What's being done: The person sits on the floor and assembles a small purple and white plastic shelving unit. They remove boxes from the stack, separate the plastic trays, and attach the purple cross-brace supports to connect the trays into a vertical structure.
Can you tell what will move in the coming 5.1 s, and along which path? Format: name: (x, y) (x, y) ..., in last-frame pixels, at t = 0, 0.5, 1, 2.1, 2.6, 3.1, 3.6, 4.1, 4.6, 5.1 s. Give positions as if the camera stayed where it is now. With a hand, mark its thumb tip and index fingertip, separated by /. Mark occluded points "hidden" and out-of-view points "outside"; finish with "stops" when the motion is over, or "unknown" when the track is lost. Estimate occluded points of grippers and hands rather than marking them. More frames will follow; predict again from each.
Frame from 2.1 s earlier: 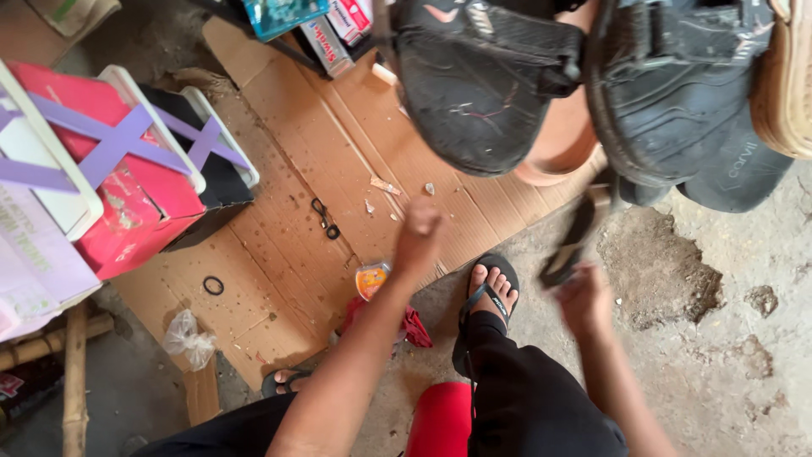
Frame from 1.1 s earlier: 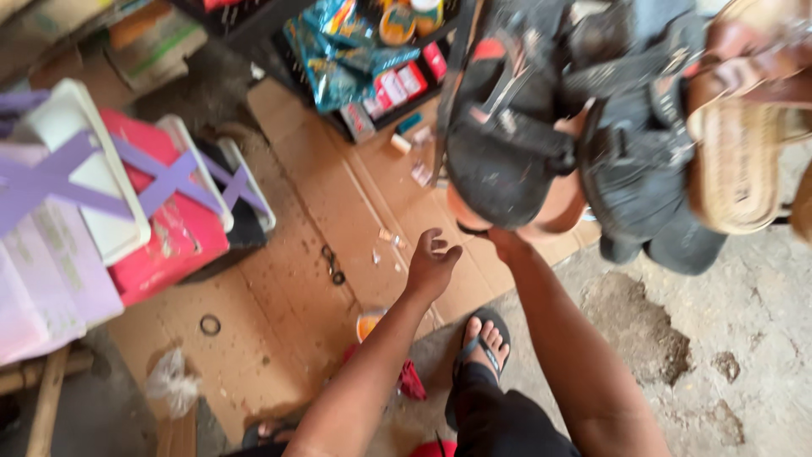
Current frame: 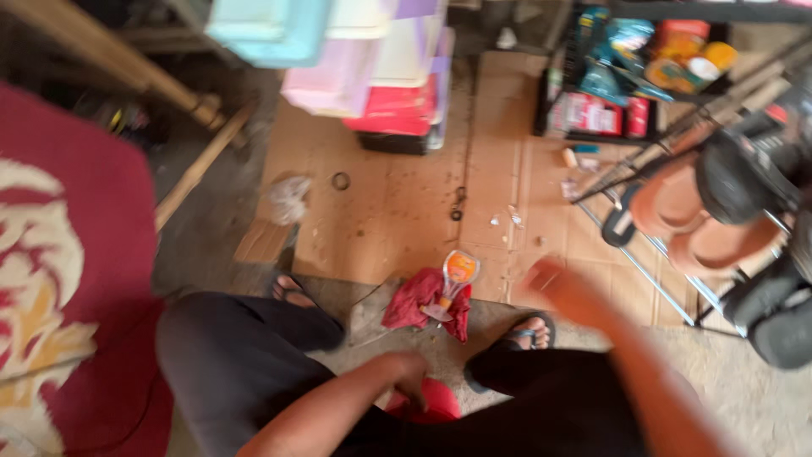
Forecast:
purple and white plastic shelving unit: (400, 57) (400, 57) (400, 57) (362, 30) (384, 39) (408, 44) (434, 45) (446, 79) (429, 113) (418, 75)
dark Converse shoebox: hidden outside outside outside outside outside outside outside (402, 10) (225, 25)
light blue Ellora shoebox: (269, 28) (269, 28) (269, 28) (269, 28) (318, 79) (341, 85) (362, 99) (389, 163) (383, 188) (345, 156)
pale pink shoebox: (330, 76) (330, 76) (330, 76) (330, 76) (340, 133) (390, 131) (386, 156) (400, 206) (402, 224) (382, 204)
red PVN shoebox: (396, 108) (396, 108) (396, 108) (396, 108) (401, 127) (357, 137) hidden hidden hidden (427, 201)
left hand: (424, 413)/(418, 387) (414, 406)/(407, 385) (423, 349)/(412, 334) (181, 29)/(224, 28) (298, 74)/(313, 69) (301, 64)/(318, 54) (305, 52)/(326, 45) (319, 108)/(339, 101) (334, 139)/(355, 131) (299, 128)/(314, 114)
right hand: (519, 283)/(526, 271) (421, 284)/(429, 277) (417, 283)/(425, 277) (405, 21)/(419, 29) (434, 13)/(427, 22) (460, 21)/(438, 29) (487, 49)/(444, 50) (495, 108)/(469, 102) (492, 123)/(479, 115) (471, 134)/(477, 129)

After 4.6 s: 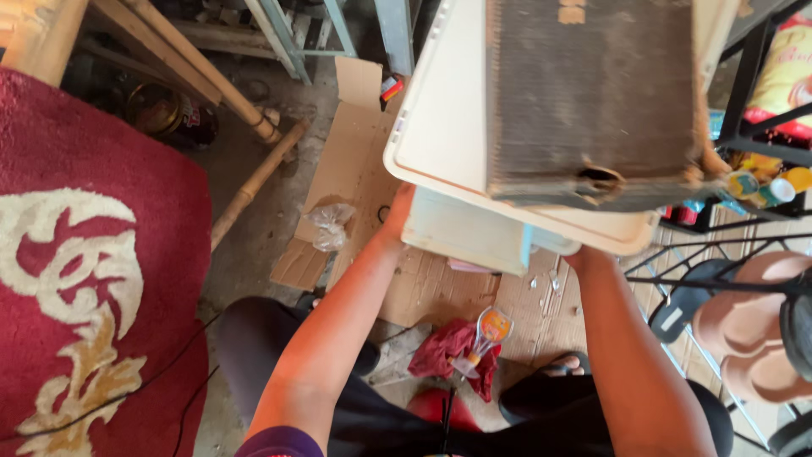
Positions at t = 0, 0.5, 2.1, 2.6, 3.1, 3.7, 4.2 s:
purple and white plastic shelving unit: (507, 159) (521, 129) (538, 198) (502, 196) (477, 151) (483, 139) (474, 141)
dark Converse shoebox: (594, 102) (432, 79) (447, 146) (544, 189) (734, 241) (584, 239) (553, 256)
light blue Ellora shoebox: (467, 231) (446, 198) (443, 222) stops
pale pink shoebox: (469, 265) (463, 246) (457, 249) stops
left hand: (425, 174)/(442, 168) (405, 162)/(414, 147) (424, 132)/(394, 83) (420, 120)/(371, 69) (399, 131)/(366, 118) (401, 119)/(381, 122) (408, 133)/(383, 130)
right hand: (587, 191)/(569, 178) (568, 199)/(563, 190) unknown

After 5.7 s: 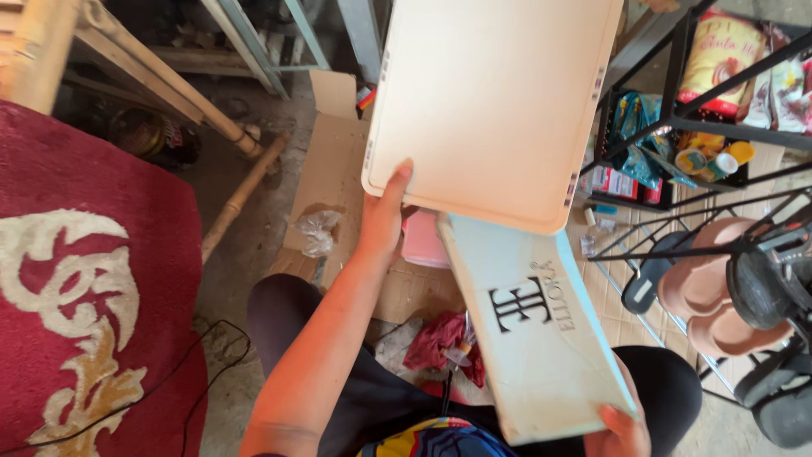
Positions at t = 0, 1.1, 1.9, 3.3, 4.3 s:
purple and white plastic shelving unit: (482, 114) (455, 111) (465, 114) (453, 112) (446, 107)
light blue Ellora shoebox: (539, 324) (556, 246) (528, 255) (543, 237) hidden
pale pink shoebox: (425, 239) (425, 239) (425, 239) (502, 333) (540, 230)
left hand: (404, 166)/(398, 150) (375, 153)/(373, 146) (355, 162)/(362, 153) (351, 152)/(347, 140) (390, 173)/(390, 172)
right hand: (601, 404)/(595, 348) (580, 294)/(578, 293) (533, 275)/(547, 266) (565, 389)/(544, 366) (557, 272)/(550, 272)

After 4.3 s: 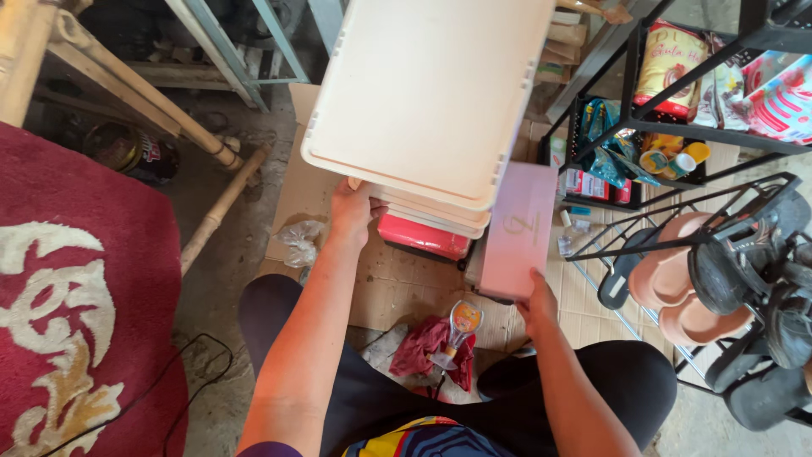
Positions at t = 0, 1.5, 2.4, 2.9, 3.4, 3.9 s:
purple and white plastic shelving unit: (425, 114) (445, 116) (415, 119) (387, 123) (396, 143) (436, 138)
left hand: (372, 176)/(373, 176) (370, 183)/(370, 169) (473, 228)/(465, 197) (470, 209)/(464, 187) (370, 197)/(368, 197) (391, 201)/(377, 188)
right hand: (534, 270)/(528, 272) (478, 222)/(489, 206) (473, 237)/(477, 224) (462, 218)/(486, 206) (460, 216)/(471, 206) (466, 233)/(473, 224)

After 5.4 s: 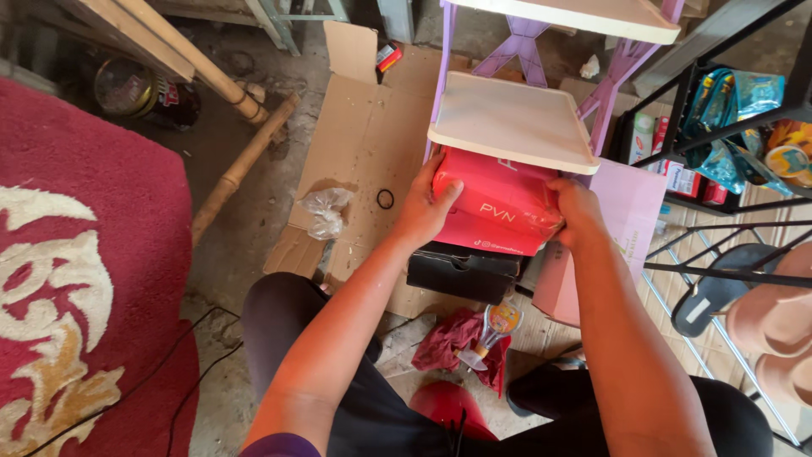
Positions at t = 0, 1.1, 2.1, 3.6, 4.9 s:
purple and white plastic shelving unit: (520, 114) (522, 124) (526, 126) (499, 131) (491, 156)
red PVN shoebox: (497, 203) (494, 225) (504, 238) (762, 328) (681, 241)
left hand: (458, 183)/(443, 154) (418, 196)/(426, 187) (422, 191)/(421, 188) (413, 187)/(413, 185) (414, 197)/(405, 200)
right hand: (551, 181)/(548, 182) (546, 220)/(535, 216) (562, 266)/(548, 256) outside/(775, 393) (649, 361)/(661, 343)

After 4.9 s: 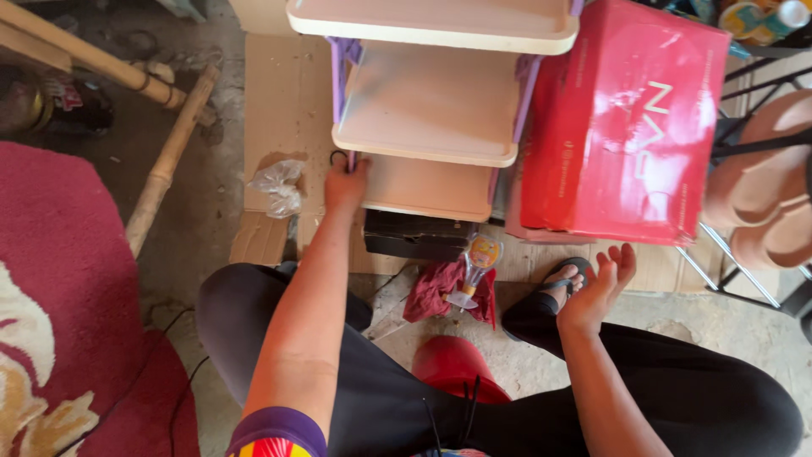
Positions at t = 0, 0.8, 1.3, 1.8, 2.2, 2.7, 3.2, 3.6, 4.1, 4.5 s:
purple and white plastic shelving unit: (431, 102) (437, 109) (418, 85) (411, 65) (376, 68) (305, 80) (284, 110) (263, 94) (288, 203) (245, 106)
black shoebox with peach scribble logo: (416, 236) (408, 236) (398, 223) (395, 227) (443, 269) (444, 220) (435, 232) (431, 155) (420, 176) (412, 193)
left hand: (364, 161)/(357, 167) (360, 174)/(357, 170) (353, 166)/(350, 165) (351, 138)/(348, 154) (315, 134)/(317, 148) (261, 146)/(258, 154) (249, 156)/(246, 163) (230, 140)/(230, 158) (244, 149)/(238, 158) (243, 155)/(234, 163)
right hand: (616, 264)/(628, 245) (447, 239)/(461, 235) (444, 218)/(458, 214) (452, 253)/(457, 246) (522, 329)/(514, 309) (508, 290)/(500, 278) (501, 293)/(496, 288) (474, 223)/(477, 221) (471, 235)/(484, 228) (664, 254)/(709, 240)

